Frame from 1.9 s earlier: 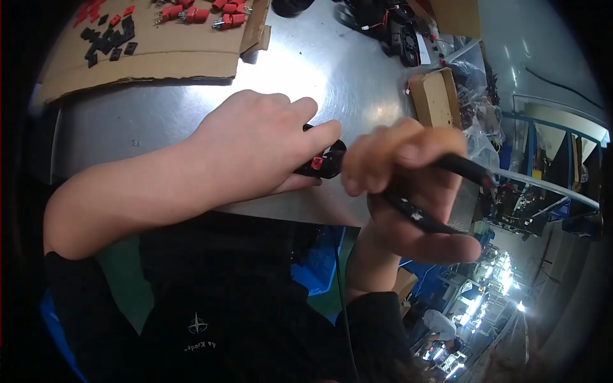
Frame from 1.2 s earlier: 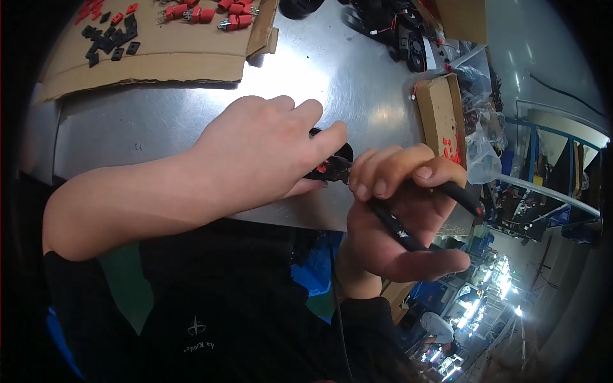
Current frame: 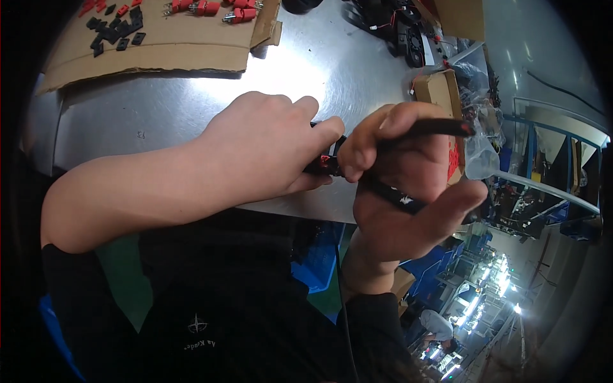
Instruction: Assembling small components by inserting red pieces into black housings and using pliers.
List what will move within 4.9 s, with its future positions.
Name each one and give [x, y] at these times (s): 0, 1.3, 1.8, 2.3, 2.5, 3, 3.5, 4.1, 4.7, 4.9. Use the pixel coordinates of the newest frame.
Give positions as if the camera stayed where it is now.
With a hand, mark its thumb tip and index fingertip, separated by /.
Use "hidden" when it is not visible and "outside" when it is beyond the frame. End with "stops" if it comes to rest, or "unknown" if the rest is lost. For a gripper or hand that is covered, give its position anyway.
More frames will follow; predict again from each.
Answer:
black oval housing: [326, 161] [299, 170] [326, 163] [329, 154] [330, 154] [333, 160] [334, 157] [337, 160] [329, 166] [333, 166]
black-handled cutting pliers: [388, 165] [427, 195] [450, 174] [418, 188] [412, 190] [399, 184] [391, 184] [423, 206] [396, 201] [403, 205]
left hand: [315, 178]/[316, 134] [300, 171]/[300, 144] [316, 180]/[321, 134] [319, 172]/[322, 127] [317, 170]/[320, 127] [318, 176]/[321, 134] [319, 170]/[315, 137] [319, 179]/[319, 136] [314, 180]/[323, 140] [314, 180]/[323, 140]
right hand: [514, 204]/[389, 126] [475, 223]/[383, 217] [517, 243]/[492, 171] [492, 242]/[432, 165] [495, 243]/[426, 160] [480, 256]/[401, 147] [473, 232]/[387, 161] [487, 251]/[477, 193] [468, 252]/[411, 156] [472, 271]/[410, 160]

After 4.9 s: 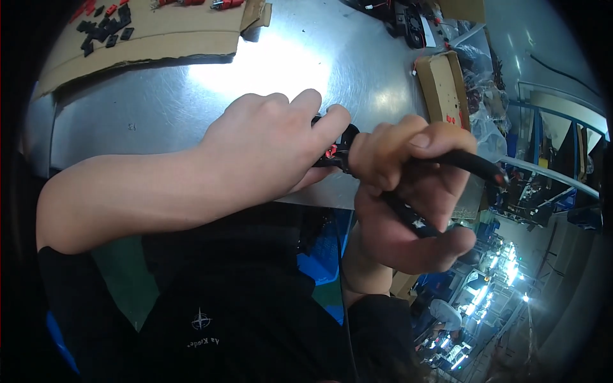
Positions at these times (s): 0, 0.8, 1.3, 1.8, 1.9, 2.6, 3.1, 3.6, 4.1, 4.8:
black oval housing: [334, 148] [343, 139] [347, 141] [334, 158] [333, 159] [332, 175] [334, 177] [333, 177] [261, 24] hidden
black oval housing: outside outside outside outside outside outside outside outside outside [333, 26]
black-handled cutting pliers: [410, 182] [409, 200] [411, 175] [430, 207] [422, 207] [408, 227] [419, 221] [409, 230] [449, 129] [392, 91]
left hand: [316, 165]/[322, 122] [311, 162]/[317, 123] [317, 152]/[320, 123] [332, 180]/[319, 134] [334, 182]/[321, 134] [316, 194]/[335, 143] [326, 195]/[328, 152] [321, 197]/[328, 149] [260, 52]/[248, 1] [324, 57]/[343, 18]
right hand: [491, 257]/[415, 133] [459, 277]/[397, 177] [481, 201]/[412, 138] [487, 259]/[477, 202] [487, 253]/[470, 196] [465, 287]/[411, 207] [484, 275]/[461, 219] [466, 287]/[414, 217] [428, 119]/[433, 88] [344, 102]/[396, 55]

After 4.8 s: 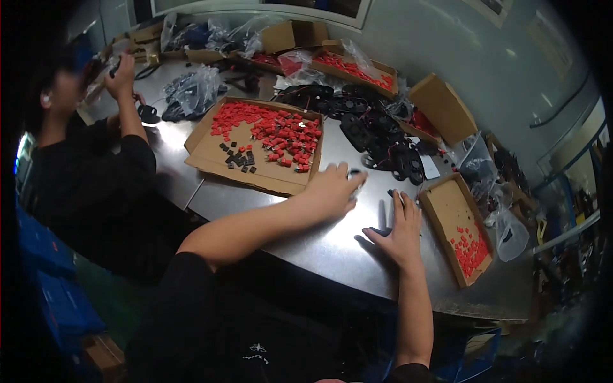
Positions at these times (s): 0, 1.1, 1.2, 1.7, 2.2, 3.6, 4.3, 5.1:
black oval housing: [354, 182] [334, 188] [342, 192] [336, 211] [342, 214] [339, 223] [344, 236] [347, 236]
black-handled cutting pliers: [391, 215] [401, 227] stops
red switch with metal pins: hidden [369, 201] [378, 197] [359, 202] [357, 208] hidden [344, 230] [345, 232]
left hand: [352, 202]/[361, 176] [341, 179]/[355, 179] [345, 171]/[364, 187] [344, 211]/[357, 197] [348, 221]/[360, 188] [339, 228]/[361, 203] [336, 240]/[349, 214] [341, 241]/[352, 215]
right hand: [368, 229]/[397, 192] [365, 205]/[368, 194] [372, 201]/[375, 188] [359, 212]/[368, 206] [355, 217]/[364, 210] [352, 230]/[356, 221] [379, 202]/[374, 192] [369, 210]/[361, 199]

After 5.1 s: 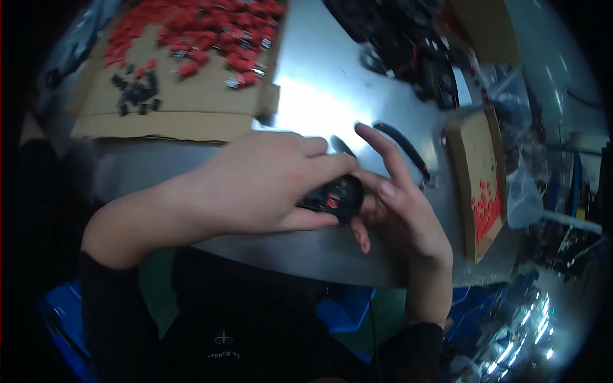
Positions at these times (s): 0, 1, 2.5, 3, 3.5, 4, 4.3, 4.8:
black oval housing: [333, 196] [362, 181] [325, 191] [331, 195] [329, 199] [342, 201] [342, 198] [350, 196]
black-handled cutting pliers: [410, 158] [410, 158] [410, 158] [410, 158] [410, 158] [410, 158] [407, 163] [465, 214]
left hand: [325, 219]/[345, 169] [346, 206]/[369, 152] [322, 215]/[329, 168] [322, 217]/[327, 172] [323, 221]/[330, 177] [327, 221]/[335, 174] [330, 214]/[336, 168] [333, 215]/[334, 172]
right hand: [383, 183]/[362, 135] [199, 53]/[186, 40] [373, 196]/[376, 181] [351, 218]/[347, 205] [350, 224]/[344, 207] [393, 241]/[395, 146] [386, 170]/[382, 115] [570, 277]/[534, 225]

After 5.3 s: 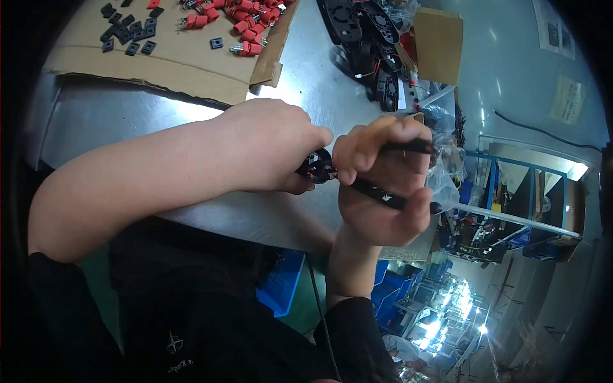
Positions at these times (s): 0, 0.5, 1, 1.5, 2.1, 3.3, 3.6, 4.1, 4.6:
black-handled cutting pliers: [378, 174] [382, 181] [377, 188] [377, 184] [378, 182] [401, 194] [399, 176] [398, 146] [387, 196]
right hand: [439, 196]/[388, 114] [452, 199]/[406, 148] [437, 216]/[398, 152] [439, 210]/[395, 144] [452, 253]/[399, 119] [464, 193]/[405, 209] [466, 163]/[413, 202] [471, 138]/[413, 171] [466, 263]/[413, 181]

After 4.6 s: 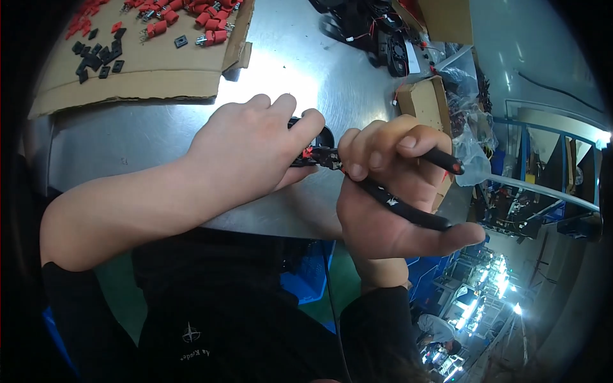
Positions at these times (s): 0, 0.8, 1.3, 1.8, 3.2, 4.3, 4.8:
black oval housing: [310, 146] [296, 128] [303, 145] [290, 162] [321, 164] [319, 164] [316, 161]
black-handled cutting pliers: [383, 174] [338, 216] [403, 179] [392, 171] [392, 182] [393, 197] [380, 155]
small red square piece: [307, 152] [308, 148] [309, 146] hidden [314, 171] [314, 169] [309, 166]
left hand: [302, 166]/[302, 122] [293, 160]/[297, 127] [298, 162]/[299, 119] [296, 171]/[296, 136] [304, 179]/[303, 144] [303, 180]/[304, 140] [306, 184]/[300, 141]
right hand: [491, 259]/[414, 152] [459, 282]/[360, 168] [484, 192]/[367, 198] [507, 151]/[370, 212] [489, 259]/[420, 142] [488, 270]/[423, 170] [469, 161]/[419, 130]

